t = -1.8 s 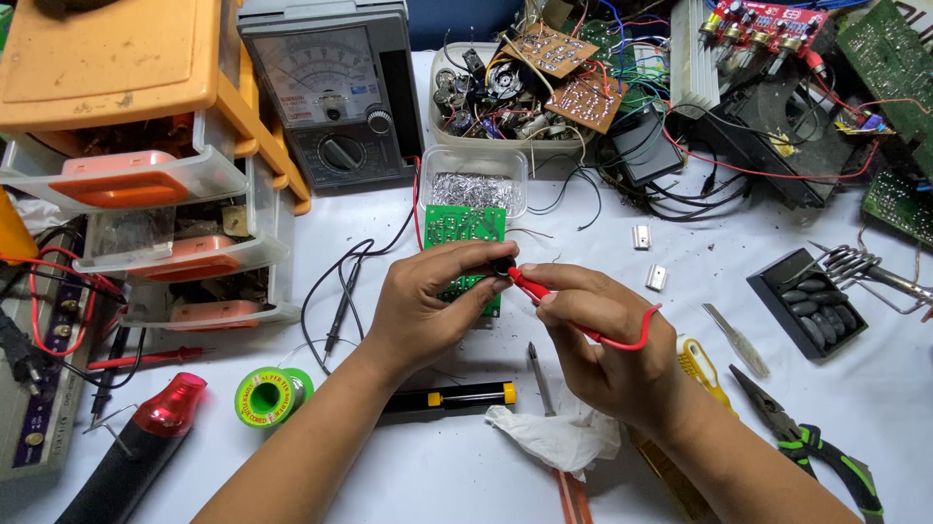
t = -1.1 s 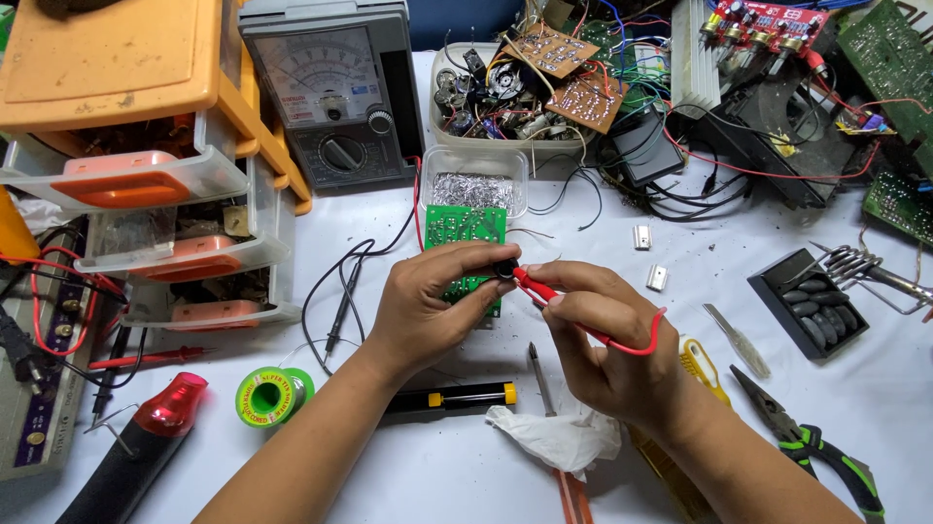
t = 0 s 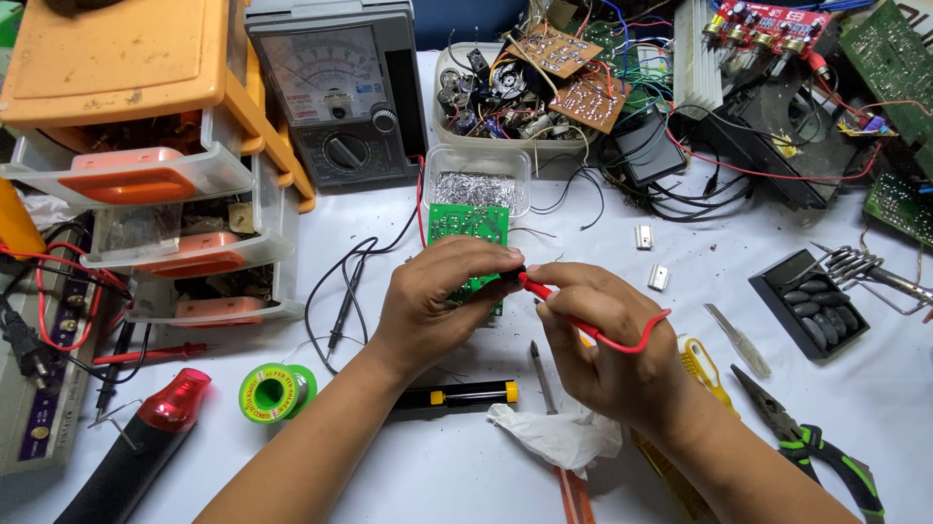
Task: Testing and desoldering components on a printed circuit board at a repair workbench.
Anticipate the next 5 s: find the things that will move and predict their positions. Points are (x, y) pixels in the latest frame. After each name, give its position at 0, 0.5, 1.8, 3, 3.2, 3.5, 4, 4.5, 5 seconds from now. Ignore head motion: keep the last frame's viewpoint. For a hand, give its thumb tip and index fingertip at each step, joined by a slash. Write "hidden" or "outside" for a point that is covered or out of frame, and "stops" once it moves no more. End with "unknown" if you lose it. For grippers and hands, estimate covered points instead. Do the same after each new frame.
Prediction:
red multimeter probe: (560, 303) (556, 300) (682, 267) (593, 299) stops
small black pump nozzle cap: (512, 274) (505, 270) (453, 207) (354, 211) (424, 200) (442, 152) (437, 257) (447, 379) (455, 361)
black and yellow desoldering pump: (445, 396) (445, 396) (445, 396) (448, 344) (443, 406) (419, 451) (415, 452) (448, 431) (448, 431)
left hand: (514, 285)/(516, 264) (510, 283)/(512, 259) (473, 239)/(448, 200) (361, 254)/(343, 203) (428, 237)/(427, 195) (431, 169)/(453, 128) (444, 153)/(443, 179) (386, 196)/(423, 170) (378, 264)/(410, 250)
right hand: (548, 312)/(557, 301) (552, 312)/(557, 301) (690, 273)/(703, 241) (455, 374)/(437, 327) (463, 443)/(426, 390) (445, 469)/(406, 428) (448, 453)/(411, 430) (463, 363)/(436, 337) (441, 381)/(443, 356)

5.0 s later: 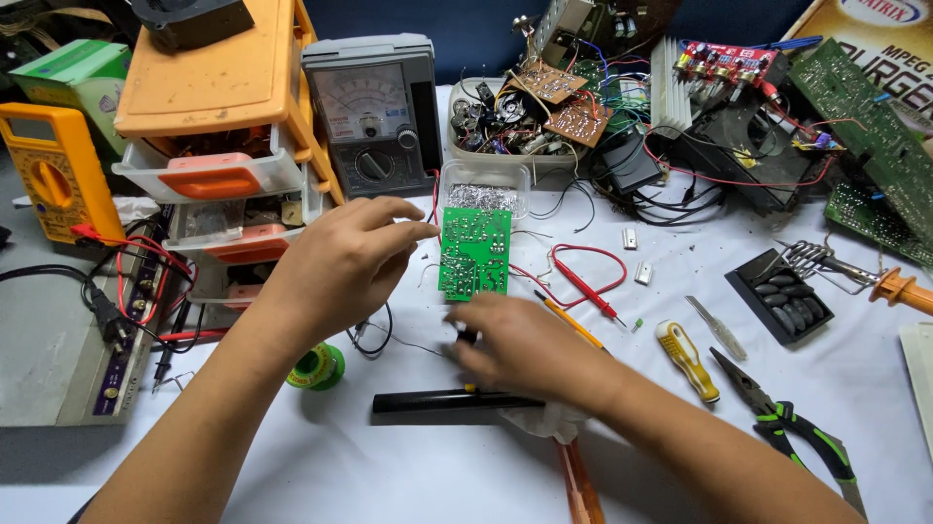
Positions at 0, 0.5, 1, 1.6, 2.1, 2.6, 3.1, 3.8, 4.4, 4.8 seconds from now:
small black pump nozzle cap: (466, 333) hidden hidden hidden (533, 231) (518, 286) (506, 275) (476, 159) (480, 144) (481, 157)
wooden-handled paintbrush: (630, 402) (630, 402) (630, 402) (630, 402) (630, 402) (632, 401) (634, 399) (684, 244) (624, 124) (571, 184)
left hand: (406, 245)/(432, 232) (419, 219)/(446, 193) (423, 226)/(451, 198) (423, 227)/(450, 201) (515, 249)/(526, 195) (528, 297)/(528, 272) (514, 292)/(516, 263) (481, 184)/(476, 139) (482, 156)/(484, 125) (479, 164)/(483, 140)
right hand: (455, 348)/(457, 330) (533, 182)/(528, 167) (533, 193)/(530, 185) (530, 199)/(527, 190) (550, 220)/(531, 207) (539, 271)/(526, 257) (606, 333)/(596, 316) (679, 281)/(679, 271) (550, 122)/(549, 109) (510, 162)/(513, 144)

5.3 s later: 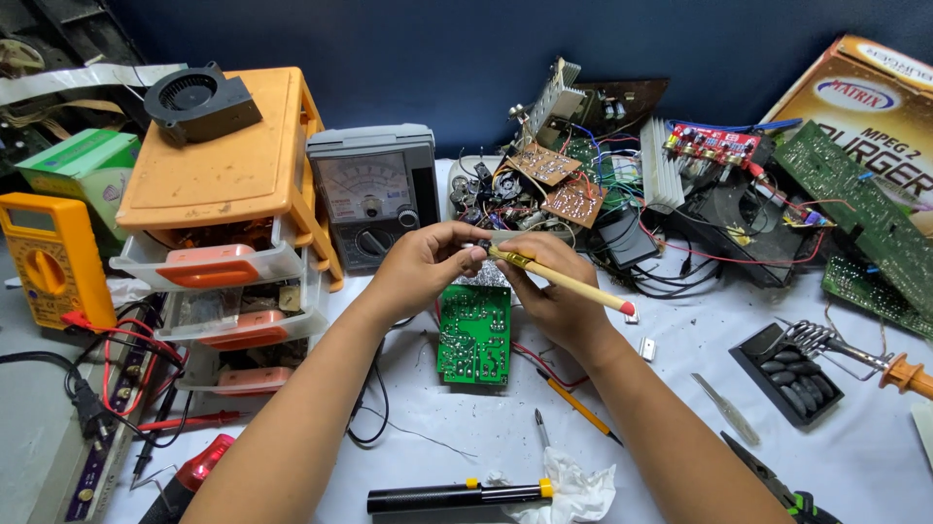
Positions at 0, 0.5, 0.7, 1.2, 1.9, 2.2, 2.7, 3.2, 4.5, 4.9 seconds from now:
wooden-handled paintbrush: (557, 278) (542, 302) (544, 302) (533, 320) (564, 264) (572, 247) (567, 268) (563, 275) (572, 259) (583, 249)

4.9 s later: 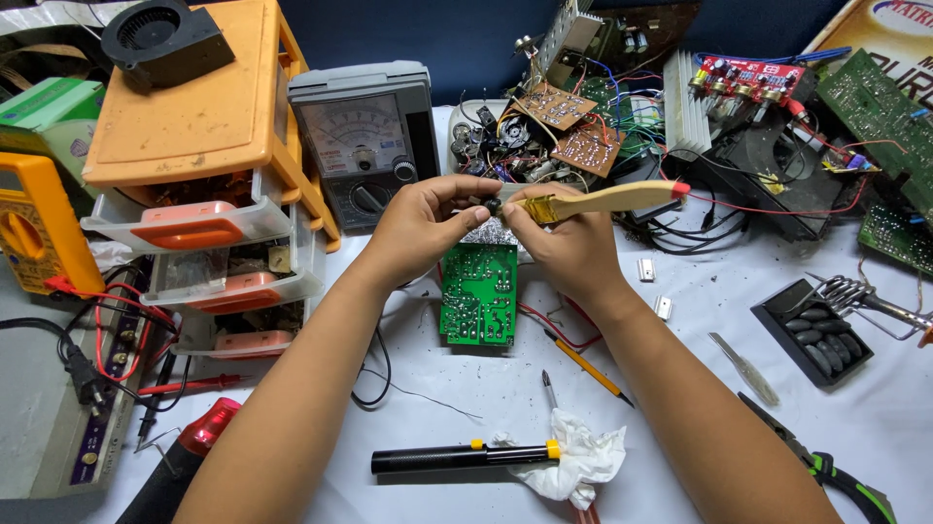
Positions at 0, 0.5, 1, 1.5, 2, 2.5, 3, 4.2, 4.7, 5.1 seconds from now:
small black pump nozzle cap: (490, 205) (494, 205) (494, 204) (490, 203) (489, 199) (487, 203) (475, 191) (464, 185) (484, 195) (483, 188)
wooden-handled paintbrush: (598, 201) (587, 226) (587, 221) (584, 222) (568, 247) (553, 268) (562, 245) (569, 269) (566, 268) (576, 265)
left hand: (489, 212)/(498, 182) (492, 208)/(500, 189) (488, 208)/(496, 190) (493, 212)/(494, 187) (490, 206)/(493, 186) (490, 214)/(491, 197) (477, 200)/(479, 174) (456, 170)/(475, 169) (483, 199)/(489, 172) (485, 202)/(482, 176)

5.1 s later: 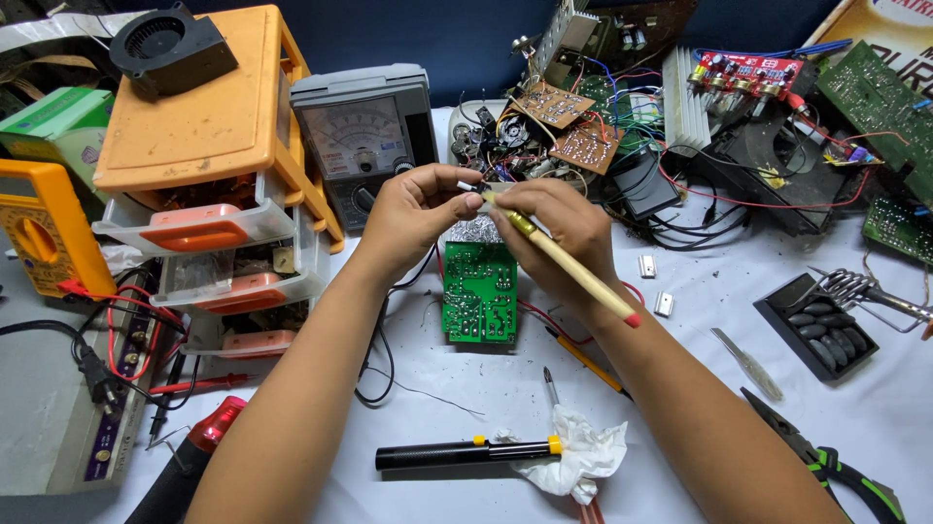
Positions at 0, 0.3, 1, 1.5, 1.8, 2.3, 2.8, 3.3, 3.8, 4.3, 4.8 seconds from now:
small black pump nozzle cap: (480, 188) (468, 185) hidden hidden hidden hidden (502, 434) (487, 397) (476, 371) (434, 394) (396, 414)
black and yellow desoldering pump: (468, 453) (468, 453) (468, 453) (468, 453) (444, 461) (584, 369) (583, 398) (619, 379) (602, 379) (600, 429) (602, 411)
wooden-handled paintbrush: (569, 262) (571, 231) (618, 251) (552, 343) (579, 346) stops
left hand: (482, 202)/(479, 176) (470, 192)/(471, 164) (470, 184)/(478, 190) (450, 288)/(462, 264) (367, 306)/(329, 351) (460, 369)/(485, 340) (572, 466)/(591, 426) (441, 395)/(471, 376) (457, 423)/(481, 393) (441, 484)/(463, 465) (454, 265)/(475, 270)
right hand: (493, 211)/(494, 202) (513, 196)/(511, 188) (597, 268)/(607, 242) (556, 365)/(546, 353) (457, 477)/(472, 467) (579, 393)/(574, 360) (586, 405)/(578, 383) (607, 394)/(597, 364) (585, 401)/(581, 359) (589, 446)/(577, 414) (596, 431)/(595, 393)

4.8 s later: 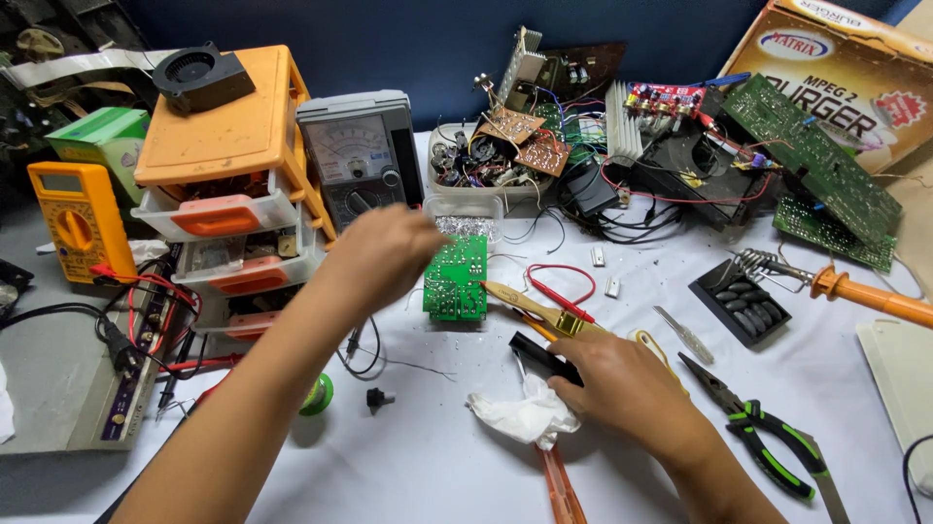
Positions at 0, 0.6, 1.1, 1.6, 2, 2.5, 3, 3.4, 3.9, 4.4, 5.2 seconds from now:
black and yellow desoldering pump: (561, 368) (569, 373) (583, 388) stops
wooden-handled paintbrush: (542, 311) (542, 311) (542, 311) (542, 311) (542, 311) (542, 311) (542, 311) (542, 311) (542, 311) (536, 295) (506, 167)
left hand: (432, 241)/(450, 247) (441, 221)/(453, 217) (457, 204)/(463, 191) (457, 201)/(462, 187) (449, 189)/(442, 193) (447, 193)/(456, 175) (435, 195)/(445, 184) (436, 197)/(444, 188) (439, 202)/(445, 184) (437, 197)/(444, 177) (431, 194)/(435, 180)
right hand: (556, 384)/(555, 355) (562, 392)/(558, 357) (525, 291)/(517, 275) (484, 199)/(474, 183) (490, 202)/(483, 188) (490, 198)/(482, 182) (489, 223)/(502, 226) (496, 209)/(488, 190) (527, 244)/(521, 230) (555, 315)/(556, 297) (490, 178)/(479, 165)

